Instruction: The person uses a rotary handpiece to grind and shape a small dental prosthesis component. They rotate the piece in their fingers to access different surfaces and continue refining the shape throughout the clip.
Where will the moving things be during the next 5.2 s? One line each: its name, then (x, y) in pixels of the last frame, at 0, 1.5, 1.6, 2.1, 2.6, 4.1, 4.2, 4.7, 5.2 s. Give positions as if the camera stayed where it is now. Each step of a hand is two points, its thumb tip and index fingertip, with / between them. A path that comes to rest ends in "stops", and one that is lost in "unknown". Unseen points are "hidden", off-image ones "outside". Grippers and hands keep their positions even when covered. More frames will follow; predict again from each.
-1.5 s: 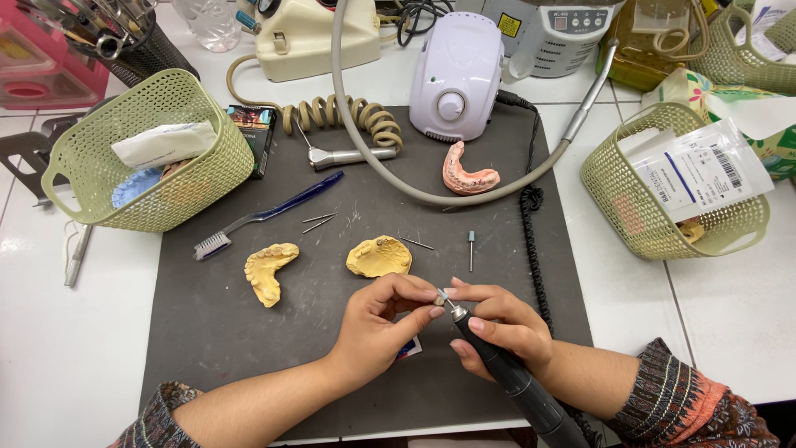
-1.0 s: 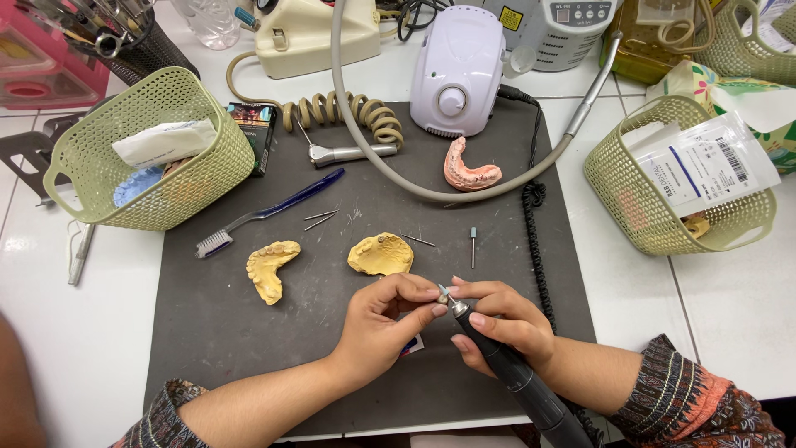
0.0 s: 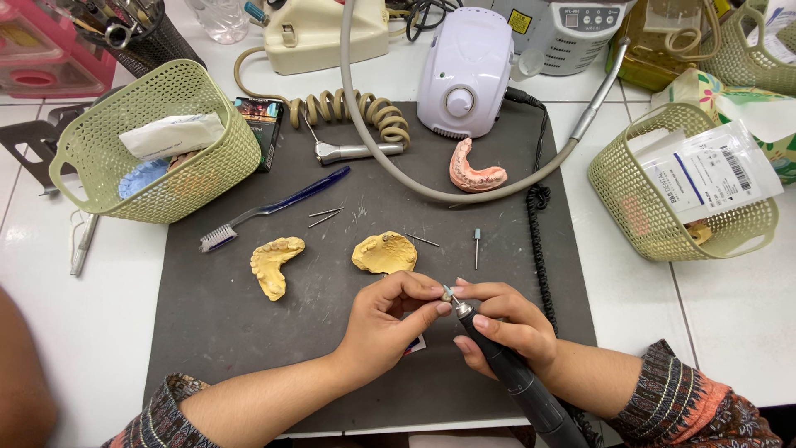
left hand: (440, 310)/(438, 299) (440, 308)/(438, 299) (439, 307)/(438, 298) (437, 306)/(437, 296) (438, 307)/(435, 296) (438, 311)/(430, 288) (437, 308)/(432, 289) (434, 299)/(435, 291) (437, 307)/(428, 276)

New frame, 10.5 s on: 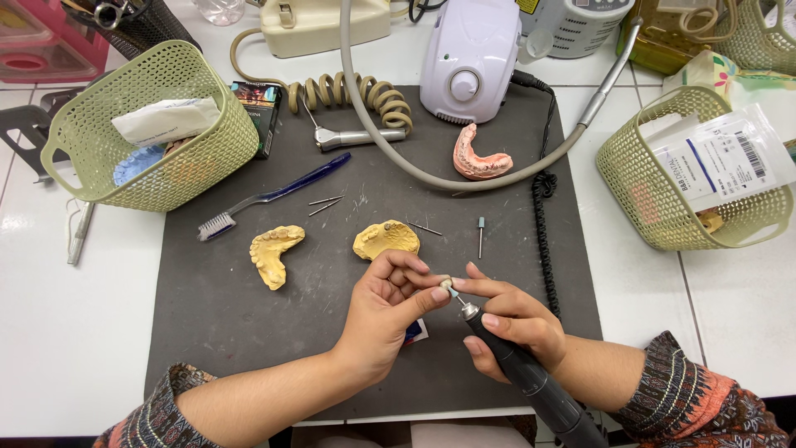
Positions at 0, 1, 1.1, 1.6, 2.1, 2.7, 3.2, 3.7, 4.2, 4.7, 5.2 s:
black rotary handpiece: (530, 378) (540, 365) (551, 351) (564, 311) (563, 310) (480, 322) (477, 342) (458, 310) (484, 332) (471, 336) (469, 346)
small dental crown: (445, 285) (438, 269) (424, 251) hidden hidden (435, 281) stops
bur with blue-green cone tip: (456, 296) (468, 281) (477, 258) (483, 224) (483, 222) (466, 214) (486, 231) (463, 204) (501, 178) (478, 188) (452, 200)
thin metal bur: (425, 228) (425, 228) (425, 228) (425, 228) (425, 228) (425, 228) (425, 228) (425, 228) (425, 228) (458, 238) (507, 253)
left hand: (436, 291)/(421, 270) (428, 278)/(431, 254) (416, 257)/(425, 239) (425, 264)/(432, 254) (432, 274)/(441, 268) (486, 371)/(493, 360) (481, 381)/(489, 397) (477, 335)/(470, 331) (499, 384)/(487, 375) (491, 388)/(481, 375) (488, 405)/(475, 393)
right hand: (467, 337)/(488, 320) (480, 325)/(500, 307) (487, 301)/(511, 283) (500, 256)/(515, 240) (499, 257)/(516, 240) (469, 267)/(469, 250) (505, 323)/(415, 326) (441, 295)/(424, 280) (519, 183)/(505, 183) (426, 237)/(430, 227) (517, 249)/(494, 243)

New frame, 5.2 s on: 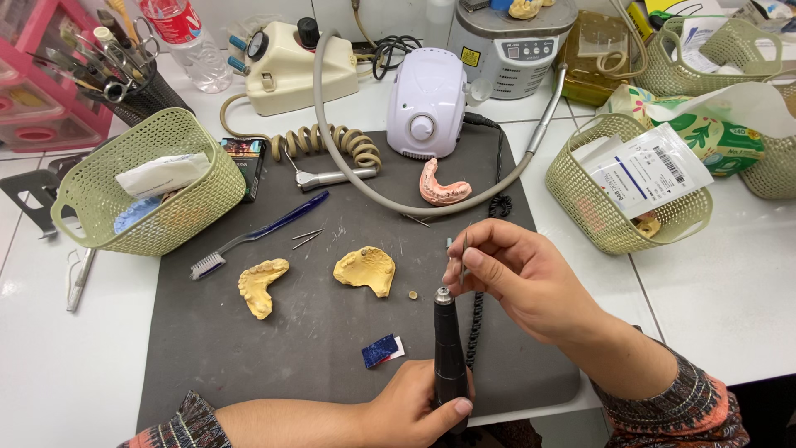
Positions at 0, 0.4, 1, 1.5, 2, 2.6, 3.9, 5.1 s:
black rotary handpiece: (449, 355) (452, 356) (449, 355) (440, 358) (432, 352) (435, 316) (528, 259) (525, 382)
small dental crown: (413, 295) (413, 295) (413, 295) (413, 295) (413, 295) hidden hidden (424, 330)
thin metal bur: (463, 259) (460, 265) (452, 275) (439, 264) (432, 243) (466, 209) (434, 216) (440, 329)
left hand: (469, 407)/(459, 400) (470, 407)/(456, 403) (466, 406)/(452, 403) (446, 409)/(450, 426) (437, 403)/(452, 411) (399, 324)/(439, 373) (416, 301)/(420, 285) (412, 339)/(419, 325)
right hand: (474, 257)/(456, 254) (471, 262)/(454, 257) (462, 286)/(445, 283) (465, 344)/(430, 350) (465, 351)/(398, 354) (464, 296)/(414, 304) (486, 232)/(475, 223) (479, 382)/(478, 344)

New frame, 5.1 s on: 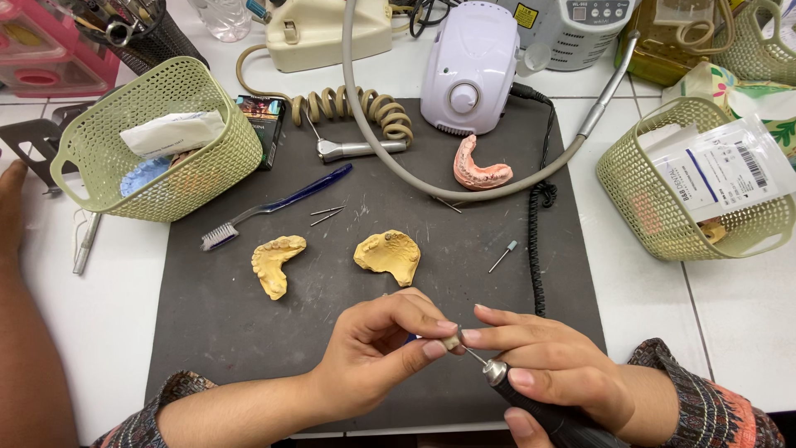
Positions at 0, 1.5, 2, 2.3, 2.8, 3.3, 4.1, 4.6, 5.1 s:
black rotary handpiece: (566, 421) (614, 390) (611, 363) (607, 355) (604, 352) (602, 351) (602, 350) (602, 352) (599, 345)
small dental crown: (450, 342) (444, 325) (445, 327) stops
thin metal bur: (474, 355) (466, 338) stops
left hand: (435, 350)/(444, 336) (431, 329)/(448, 320) stops
right hand: (508, 406)/(515, 373) (525, 369)/(514, 335) (533, 354)/(513, 327) (532, 351)/(510, 325) (531, 349)/(510, 323) (530, 348)/(508, 323) (530, 349)/(509, 323) (533, 350)/(511, 324) (537, 345)/(512, 322)

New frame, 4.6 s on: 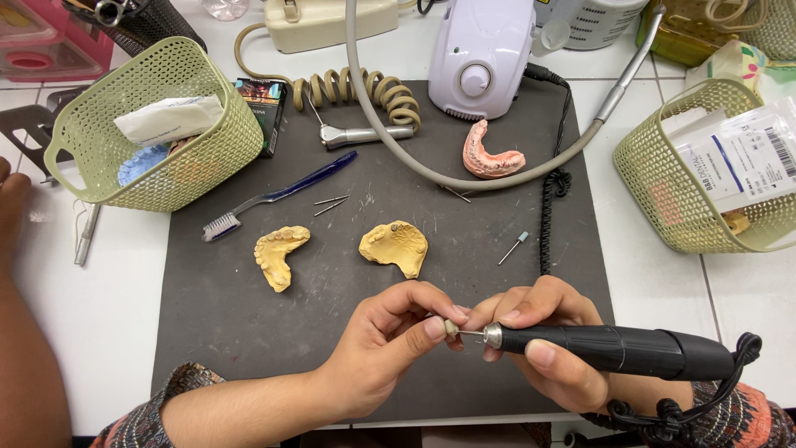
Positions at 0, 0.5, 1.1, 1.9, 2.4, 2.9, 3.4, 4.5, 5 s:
black rotary handpiece: (612, 350) (609, 342) (614, 353) (611, 352) (613, 354) (612, 358) (614, 383) (612, 375) (611, 375)

